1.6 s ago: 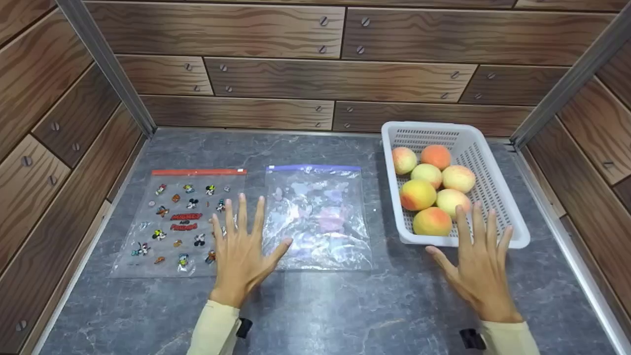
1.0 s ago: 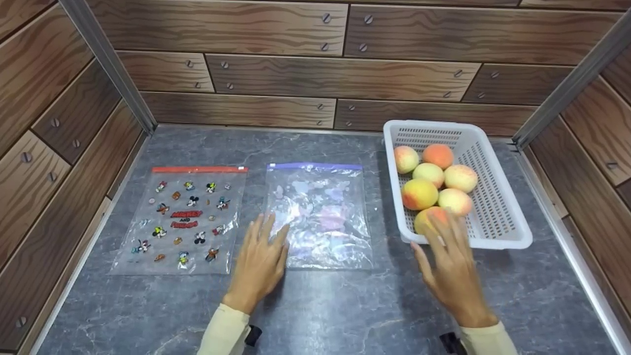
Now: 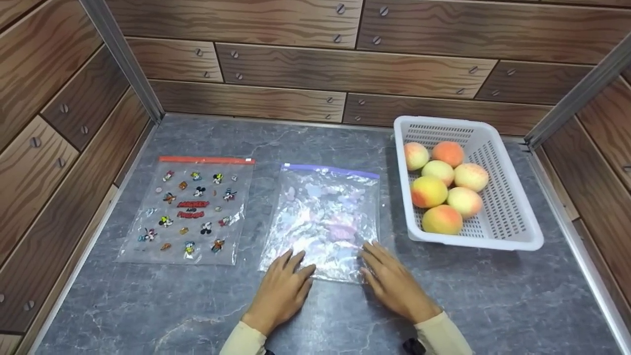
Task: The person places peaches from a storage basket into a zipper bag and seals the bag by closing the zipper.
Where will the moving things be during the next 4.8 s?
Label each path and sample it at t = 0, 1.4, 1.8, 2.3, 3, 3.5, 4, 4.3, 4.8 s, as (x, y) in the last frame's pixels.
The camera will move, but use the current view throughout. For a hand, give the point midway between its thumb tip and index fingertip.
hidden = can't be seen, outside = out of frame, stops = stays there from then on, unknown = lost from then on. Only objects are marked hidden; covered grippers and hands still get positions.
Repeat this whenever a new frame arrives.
clear zipper bag with purple zipper: (322, 221) (328, 237) (327, 240) (326, 243) (329, 251) (325, 255) (320, 255) (316, 256) (314, 257)
left hand: (322, 273) (323, 269) (316, 269) (317, 266) (315, 273) (315, 274) (335, 278) (331, 280) (330, 281)
right hand: (369, 263) (365, 273) (363, 277) (359, 282) (363, 281) (356, 290) (349, 294) (354, 289) (385, 263)

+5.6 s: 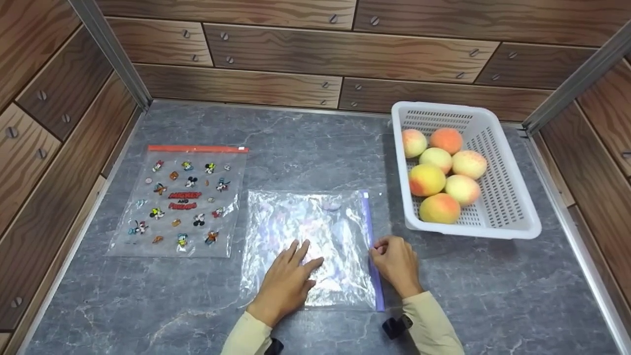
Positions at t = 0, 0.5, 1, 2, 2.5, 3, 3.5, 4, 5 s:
clear zipper bag with purple zipper: (311, 248) (311, 248) (312, 248) (313, 247) (312, 249) (298, 251) (296, 251) (289, 250) (298, 254)
left hand: (327, 272) (327, 271) (327, 271) (327, 272) (331, 273) (360, 254) (360, 252) (355, 252) (340, 250)
right hand: (381, 252) (379, 251) (379, 248) (381, 246) (378, 244) (368, 246) (362, 250) (358, 250) (371, 248)

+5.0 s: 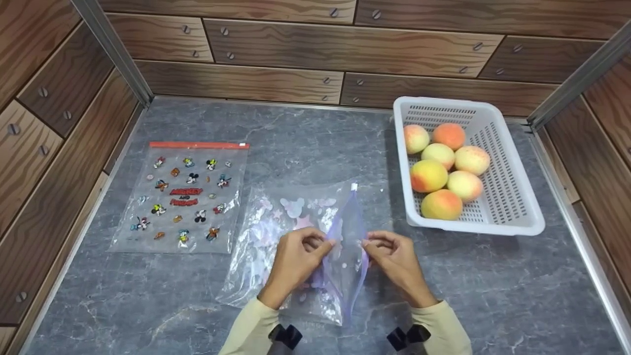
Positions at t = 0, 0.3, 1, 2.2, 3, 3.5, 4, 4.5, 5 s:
clear zipper bag with purple zipper: (299, 250) (313, 246) (313, 248) (323, 255) (318, 254) (317, 250) (313, 250) stops
left hand: (340, 246) (312, 244) (294, 250) (320, 255) (312, 252) (330, 244) (332, 241) stops
right hand: (372, 245) (386, 240) (396, 243) (399, 238) (393, 242) (387, 240) (384, 243) (447, 200) (453, 201)

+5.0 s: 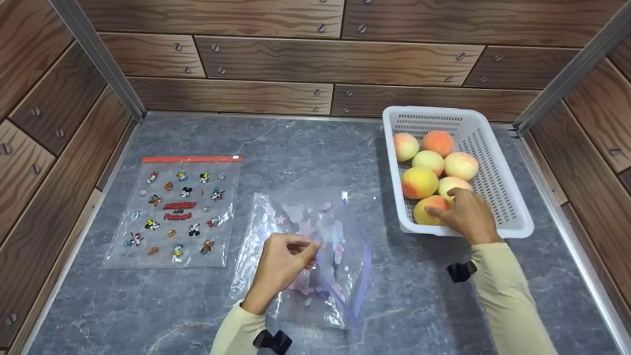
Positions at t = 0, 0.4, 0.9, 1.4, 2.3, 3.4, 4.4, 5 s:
clear zipper bag with purple zipper: (305, 256) (302, 256) (300, 256) (300, 256) (297, 256) (290, 256) (287, 263) (304, 251)
large yellow-orange peach: (433, 211) (433, 211) (436, 211) (442, 197) (351, 240) (334, 246) (332, 246) (329, 254)
right hand: (444, 207) (440, 213) (446, 211) (454, 199) (366, 244) (367, 237) (346, 226) (362, 218)

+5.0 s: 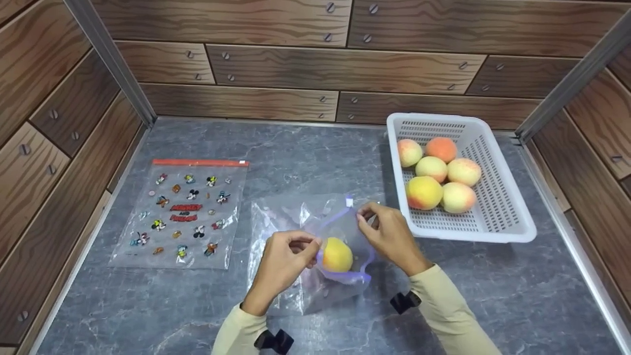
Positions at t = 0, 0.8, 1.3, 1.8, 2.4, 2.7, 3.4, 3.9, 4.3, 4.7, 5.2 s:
clear zipper bag with purple zipper: (310, 252) (314, 251) (319, 248) (325, 247) stops
large yellow-orange peach: (334, 255) (320, 259) (311, 236) (312, 225) (311, 222) stops
yellow peach with red tip: (424, 192) (424, 192) (424, 192) (424, 192) (424, 192) (422, 192) (424, 197) (424, 199) (430, 190) (439, 181) (410, 203)
left hand: (332, 247) (308, 248) (306, 240) (313, 239) (319, 242) stops
right hand: (366, 221) (374, 232) (380, 226) (400, 215) (439, 175) (429, 184) (428, 202) (427, 203) (439, 195) (446, 189) (424, 210)

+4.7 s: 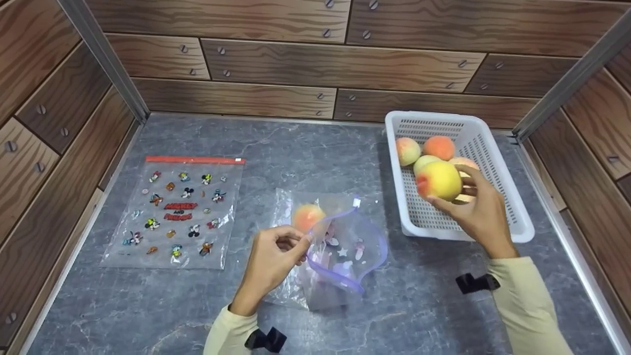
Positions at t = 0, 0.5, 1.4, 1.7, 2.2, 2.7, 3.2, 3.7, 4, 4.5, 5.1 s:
yellow peach with red tip: (439, 181) (410, 203) (369, 238) (365, 242) (331, 258) stops
pale peach with pink blush: (459, 196) (459, 196) (459, 196) (459, 196) (459, 196) (459, 196) (459, 196) (453, 196) (451, 200) (445, 202) (444, 204)
right hand: (445, 189) (423, 210) (384, 243) (379, 247) (386, 239) (441, 198) (466, 179) (461, 199) (457, 202) stops

